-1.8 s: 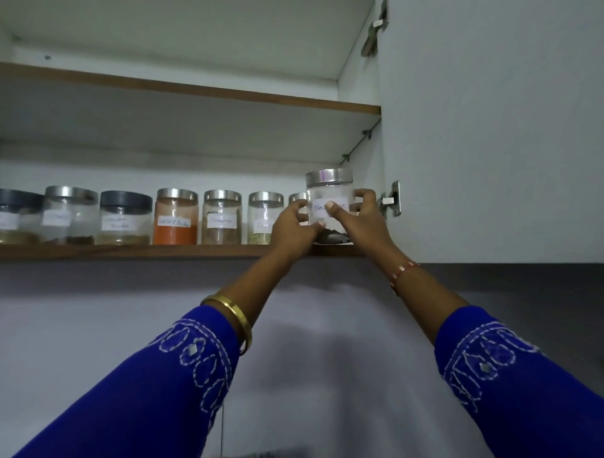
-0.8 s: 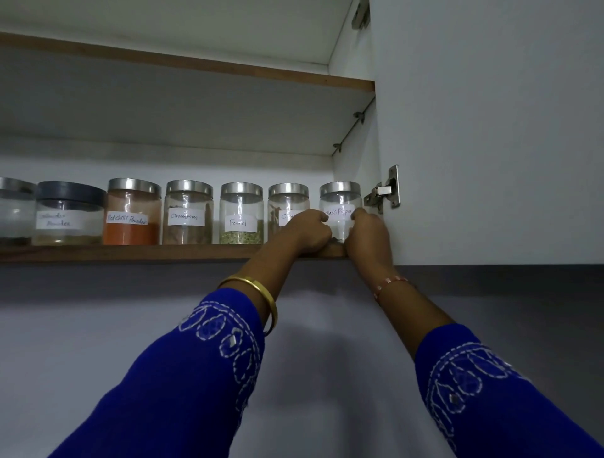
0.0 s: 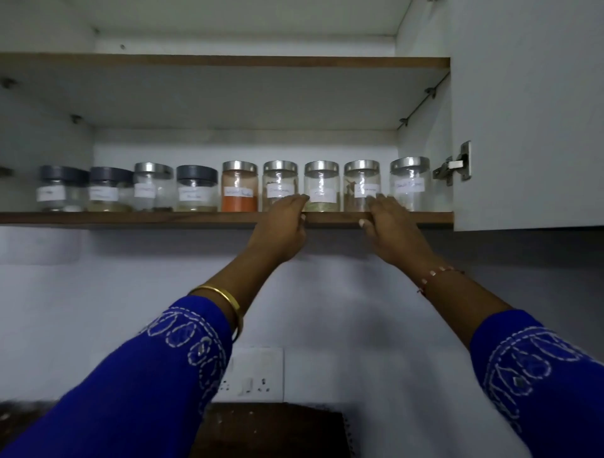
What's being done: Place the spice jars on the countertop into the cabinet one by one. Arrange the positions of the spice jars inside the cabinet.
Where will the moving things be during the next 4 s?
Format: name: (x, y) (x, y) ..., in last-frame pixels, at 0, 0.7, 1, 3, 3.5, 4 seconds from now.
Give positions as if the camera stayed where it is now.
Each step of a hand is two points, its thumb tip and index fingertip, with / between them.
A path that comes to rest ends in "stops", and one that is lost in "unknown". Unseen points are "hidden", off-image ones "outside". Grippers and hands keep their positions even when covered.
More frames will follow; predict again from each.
grey-lidded jar with whitish contents: (62, 189) (62, 189) (62, 189) hidden hidden (80, 195)
left hand: (298, 216)/(305, 192) outside/(20, 165) outside unknown
right hand: (362, 218)/(368, 195) (116, 186)/(136, 156) (73, 197)/(92, 166) unknown

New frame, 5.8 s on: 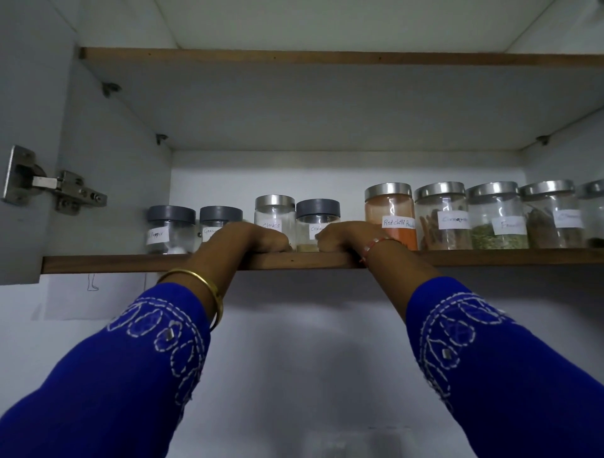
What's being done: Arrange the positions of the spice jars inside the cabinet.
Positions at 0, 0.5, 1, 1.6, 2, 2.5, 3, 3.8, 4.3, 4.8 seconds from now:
red chilli powder jar: (391, 216) (391, 216) (391, 216) (391, 216) (391, 214) (386, 214) (390, 215) (392, 220) (383, 222) (376, 224)
steel-lidded cinnamon jar: (444, 216) (444, 216) (444, 216) (444, 216) (444, 213) (442, 214) (441, 213) (425, 219) (408, 222) (394, 225)

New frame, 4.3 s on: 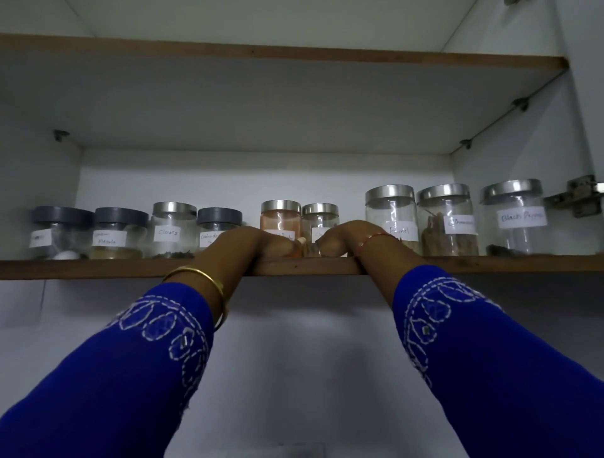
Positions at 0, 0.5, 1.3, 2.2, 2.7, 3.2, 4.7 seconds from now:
steel-lidded fennel jar: (392, 218) (392, 218) (394, 219) (390, 224) (383, 225) (376, 226) (375, 226)
steel-lidded cinnamon stick jar: (447, 220) (447, 220) (451, 220) (425, 226) (418, 227) (413, 228) (420, 224)

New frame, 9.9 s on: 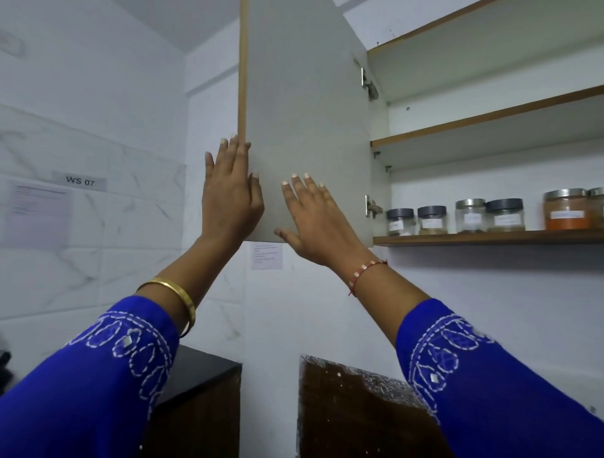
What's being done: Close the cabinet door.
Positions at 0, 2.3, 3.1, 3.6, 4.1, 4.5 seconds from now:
wooden cabinet door: (302, 128) (494, 144) (464, 184) (455, 192) (501, 175) (501, 175)
left hand: (250, 172)/(243, 139) (581, 201)/(552, 164) (548, 229)/(549, 194) (542, 239)/(548, 203) (577, 243)/(574, 212) outside
right hand: (277, 225)/(287, 179) (540, 234)/(545, 222) (579, 230)/(600, 215) (580, 232)/(595, 215) outside outside

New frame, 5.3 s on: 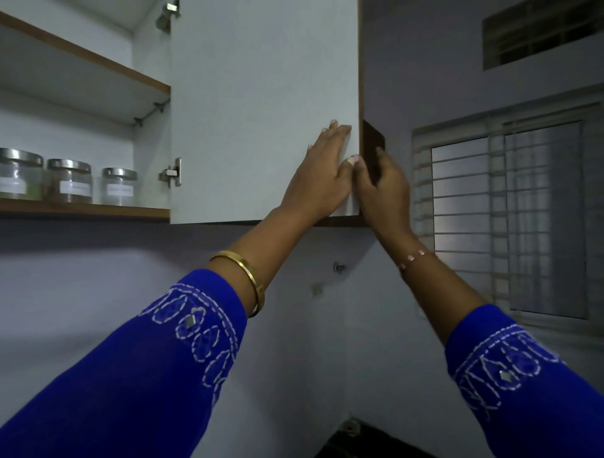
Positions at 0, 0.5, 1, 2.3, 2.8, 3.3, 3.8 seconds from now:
wooden cabinet door with white scuff: (266, 111) (276, 109) (235, 88) outside (2, 63) outside (1, 117)
left hand: (351, 156)/(346, 122) (368, 119)/(329, 82) (300, 100)/(248, 27) outside outside outside outside
right hand: (353, 155)/(370, 147) (338, 172)/(332, 181) (264, 162)/(274, 139) outside outside outside outside

